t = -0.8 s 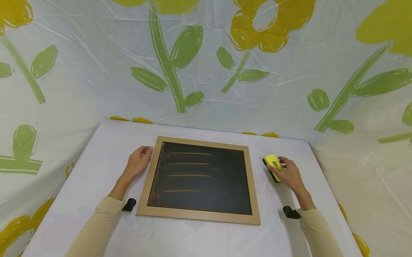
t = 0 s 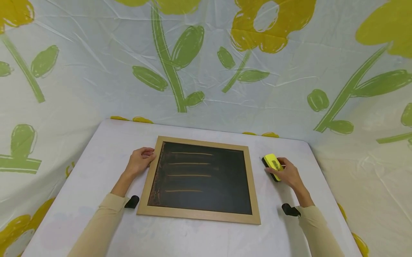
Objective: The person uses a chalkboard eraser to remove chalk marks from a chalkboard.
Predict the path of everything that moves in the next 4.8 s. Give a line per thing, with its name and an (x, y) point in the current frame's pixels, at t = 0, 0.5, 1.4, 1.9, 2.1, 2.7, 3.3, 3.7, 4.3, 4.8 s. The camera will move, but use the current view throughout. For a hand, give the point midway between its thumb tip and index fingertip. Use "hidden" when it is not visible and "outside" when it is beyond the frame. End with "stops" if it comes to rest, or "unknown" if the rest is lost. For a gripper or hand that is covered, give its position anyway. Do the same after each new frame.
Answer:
yellow chalkboard eraser: (274, 167) (272, 164) (261, 158) (251, 155) (247, 154) (234, 153) (226, 155) (225, 155) (222, 155) (215, 154)
right hand: (279, 164) (278, 162) (267, 157) (256, 154) (253, 153) (239, 154) (231, 155) (229, 156) (227, 155) (220, 154)

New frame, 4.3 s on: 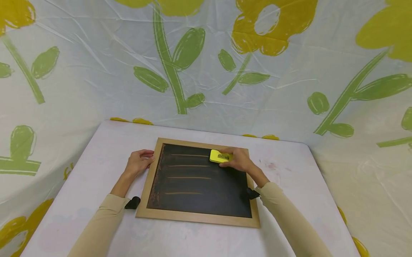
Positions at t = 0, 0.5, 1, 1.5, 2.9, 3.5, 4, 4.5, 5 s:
yellow chalkboard eraser: (221, 157) (215, 156) (209, 155) (198, 153) (178, 152) (184, 153) (192, 154) (202, 155) (212, 156)
right hand: (226, 157) (220, 156) (213, 155) (202, 154) (183, 153) (188, 154) (197, 154) (207, 155) (217, 157)

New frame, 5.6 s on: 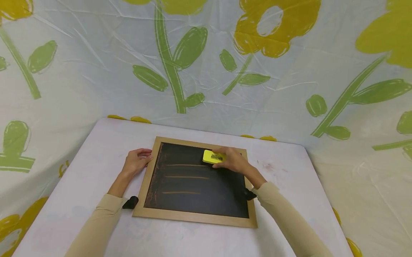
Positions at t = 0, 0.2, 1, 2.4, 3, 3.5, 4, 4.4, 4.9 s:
yellow chalkboard eraser: (215, 158) (218, 160) (222, 169) (208, 165) (201, 164) (193, 164) (185, 164) (178, 163) (174, 164)
right hand: (220, 159) (222, 161) (226, 169) (212, 166) (206, 165) (198, 164) (190, 164) (183, 164) (179, 164)

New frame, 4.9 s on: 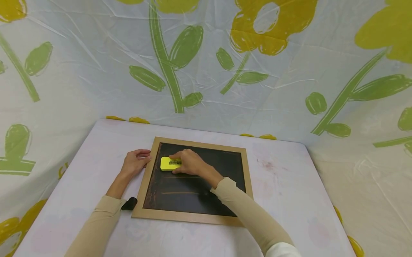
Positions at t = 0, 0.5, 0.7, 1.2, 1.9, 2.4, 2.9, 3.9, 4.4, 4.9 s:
yellow chalkboard eraser: (173, 164) (177, 165) (181, 165) (191, 165) (205, 166) (215, 167) (218, 168) (224, 179) stops
right hand: (178, 164) (182, 165) (185, 165) (196, 166) (210, 167) (219, 168) (222, 168) (228, 180) stops

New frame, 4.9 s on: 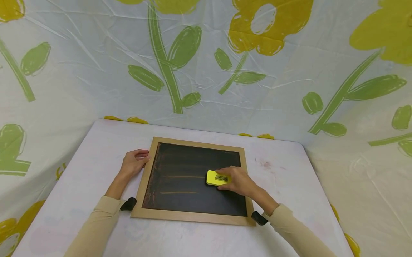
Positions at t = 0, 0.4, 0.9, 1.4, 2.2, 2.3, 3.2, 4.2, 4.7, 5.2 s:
yellow chalkboard eraser: (220, 178) (216, 178) (211, 177) (205, 176) (195, 175) (194, 175) (176, 176) (174, 175) (183, 176) (195, 179)
right hand: (223, 180) (220, 179) (215, 178) (210, 177) (199, 176) (198, 176) (180, 177) (179, 176) (188, 177) (199, 180)

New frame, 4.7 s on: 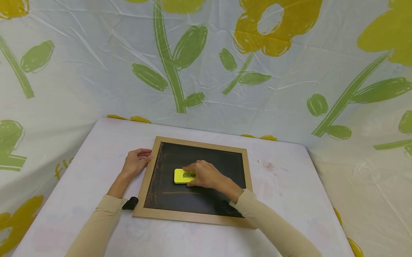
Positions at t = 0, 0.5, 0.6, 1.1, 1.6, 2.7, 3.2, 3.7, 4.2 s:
yellow chalkboard eraser: (187, 176) (198, 179) (200, 179) (211, 179) (215, 179) (216, 193) (213, 192) (207, 192) (198, 191)
right hand: (192, 177) (203, 180) (205, 180) (216, 182) (220, 181) (220, 194) (217, 194) (211, 194) (202, 193)

